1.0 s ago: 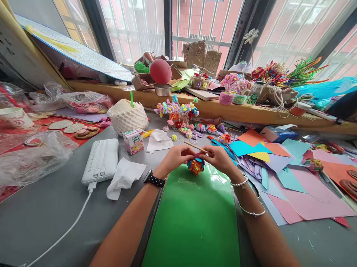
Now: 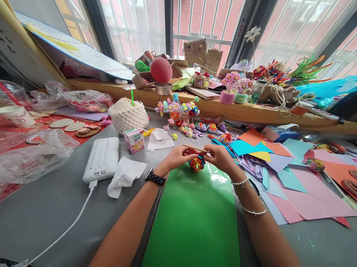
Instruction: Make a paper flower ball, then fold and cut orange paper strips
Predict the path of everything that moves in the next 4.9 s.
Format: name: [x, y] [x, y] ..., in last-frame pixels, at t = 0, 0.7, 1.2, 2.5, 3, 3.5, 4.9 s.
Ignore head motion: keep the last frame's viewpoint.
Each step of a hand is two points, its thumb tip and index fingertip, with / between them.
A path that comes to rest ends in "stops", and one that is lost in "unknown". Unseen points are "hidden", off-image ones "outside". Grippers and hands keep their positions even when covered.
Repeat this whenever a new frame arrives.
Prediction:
multicolored paper flower ball: [196, 163] [196, 162] [196, 162] [198, 156] [194, 147] [194, 148] [193, 158]
thin wooden stick: [196, 148] [199, 154] [199, 149] [206, 142] [206, 137] [208, 134] [200, 145]
left hand: [198, 156]/[199, 154] [201, 166]/[197, 157] [201, 164]/[197, 154] [197, 154]/[196, 140] [193, 140]/[197, 143] [194, 141]/[199, 143] [197, 146]/[205, 145]
right hand: [203, 156]/[202, 157] [204, 159]/[199, 162] [202, 159]/[198, 156] [205, 149]/[198, 148] [203, 145]/[198, 141] [210, 141]/[200, 142] [199, 159]/[198, 153]

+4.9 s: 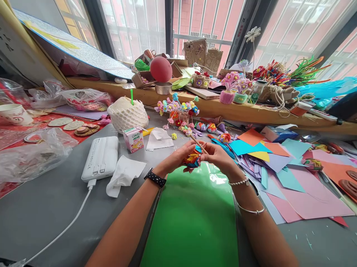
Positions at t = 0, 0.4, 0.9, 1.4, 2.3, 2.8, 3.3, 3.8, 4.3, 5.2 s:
multicolored paper flower ball: [192, 158] [190, 150] [189, 141] [193, 149] stops
thin wooden stick: [199, 145] [203, 141] [207, 132] [192, 156] [192, 159] [192, 158] [196, 148] [192, 148] [188, 149] [188, 152]
left hand: [197, 145]/[204, 144] [185, 136]/[190, 141] [196, 151]/[193, 137] [196, 153]/[195, 152] [196, 155]/[195, 149] [197, 155]/[196, 150] [194, 149]/[194, 154] [197, 149]/[198, 156] [194, 150]/[198, 154] [199, 157]/[197, 157]
right hand: [198, 159]/[197, 153] [199, 152]/[200, 155] [211, 137]/[201, 144] [203, 158]/[203, 150] [203, 161]/[204, 152] [203, 160]/[203, 156] [208, 149]/[205, 158] [204, 151]/[200, 150] [200, 151]/[200, 152] [198, 152]/[201, 155]

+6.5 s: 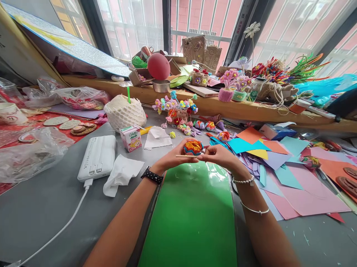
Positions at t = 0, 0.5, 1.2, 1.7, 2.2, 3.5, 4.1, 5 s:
multicolored paper flower ball: [193, 148] [192, 148] [191, 148] [188, 145] [187, 145] [190, 144] [185, 150] [189, 147]
thin wooden stick: [189, 156] [187, 158] [199, 133] [206, 131] [209, 137] [210, 132] [196, 140] [195, 139]
left hand: [199, 161]/[199, 143] [198, 161]/[197, 143] [196, 160]/[197, 141] [197, 153]/[195, 142] [195, 151]/[194, 144] [196, 154]/[193, 135] [186, 136]/[187, 147] [188, 140]/[185, 141]
right hand: [197, 157]/[210, 161] [195, 157]/[210, 158] [197, 154]/[200, 137] [199, 150]/[199, 140] [200, 149]/[199, 149] [201, 145]/[203, 150] [195, 153]/[197, 155] [194, 149]/[198, 158]

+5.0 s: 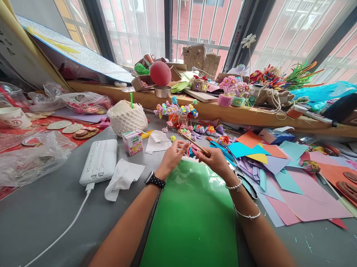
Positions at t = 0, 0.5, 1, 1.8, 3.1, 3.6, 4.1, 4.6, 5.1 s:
multicolored paper flower ball: [190, 151] [195, 152] [195, 153] [197, 162] [197, 164] [196, 166] [196, 166] [196, 167] [196, 163]
thin wooden stick: [195, 144] [200, 141] [202, 139] [206, 142] [205, 141] [201, 143] stops
left hand: [189, 145]/[186, 146] [195, 155]/[198, 150] [195, 156]/[197, 155] [197, 153]/[196, 154] [197, 157]/[196, 156] [195, 158]/[193, 158] [194, 159]/[193, 158] [193, 158]/[194, 159] [194, 155]/[193, 154]
right hand: [195, 154]/[199, 162] [198, 149]/[203, 159] [197, 152]/[200, 155] [199, 153]/[199, 155] stops

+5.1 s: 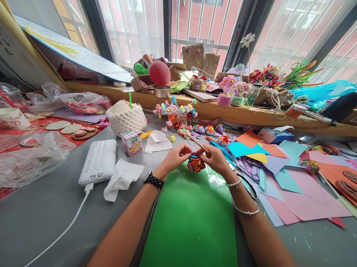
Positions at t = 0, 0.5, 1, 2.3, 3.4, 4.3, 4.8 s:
multicolored paper flower ball: [195, 162] [197, 153] [196, 154] [194, 144] [186, 146] [184, 143] [184, 146]
thin wooden stick: [198, 144] [213, 136] [206, 139] [214, 136] [204, 142] [188, 150] [187, 156]
left hand: [194, 155]/[193, 154] [198, 157]/[197, 148] [200, 159]/[200, 152] [197, 152]/[193, 135] [196, 150]/[190, 139] [181, 137]/[187, 140] [186, 140]/[187, 143]
right hand: [201, 156]/[197, 157] [203, 147]/[201, 146] [200, 149]/[198, 148] [205, 146]/[200, 138] [201, 153]/[190, 140] [197, 156]/[190, 138] [197, 160]/[188, 140]

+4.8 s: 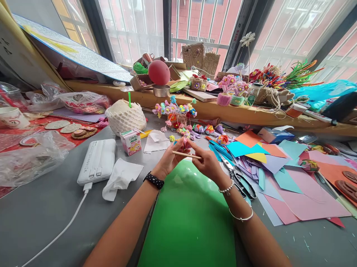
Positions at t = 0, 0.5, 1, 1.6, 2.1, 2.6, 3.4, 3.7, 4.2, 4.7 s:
multicolored paper flower ball: [183, 145] [181, 148] [184, 146] [183, 146] [187, 144] [189, 143] [188, 145] [190, 146] stops
thin wooden stick: [186, 155] [190, 150] [208, 141] [208, 140] [212, 137] [218, 130] [191, 146] [189, 149] stops
left hand: [185, 140]/[186, 142] [187, 141]/[188, 146] [192, 146]/[190, 144] [187, 144]/[188, 145] [196, 154]/[188, 135] [194, 152]/[188, 135] [189, 151]/[190, 137] [188, 151]/[189, 137] [190, 152]/[191, 138] [186, 143]/[194, 144]
right hand: [196, 159]/[187, 140] [196, 158]/[185, 144] [201, 150]/[191, 146] [194, 151]/[194, 151] [200, 145]/[199, 146] [216, 140]/[207, 141] [201, 151]/[202, 151] [200, 154]/[201, 150] [200, 155]/[202, 151] [199, 154]/[200, 154]

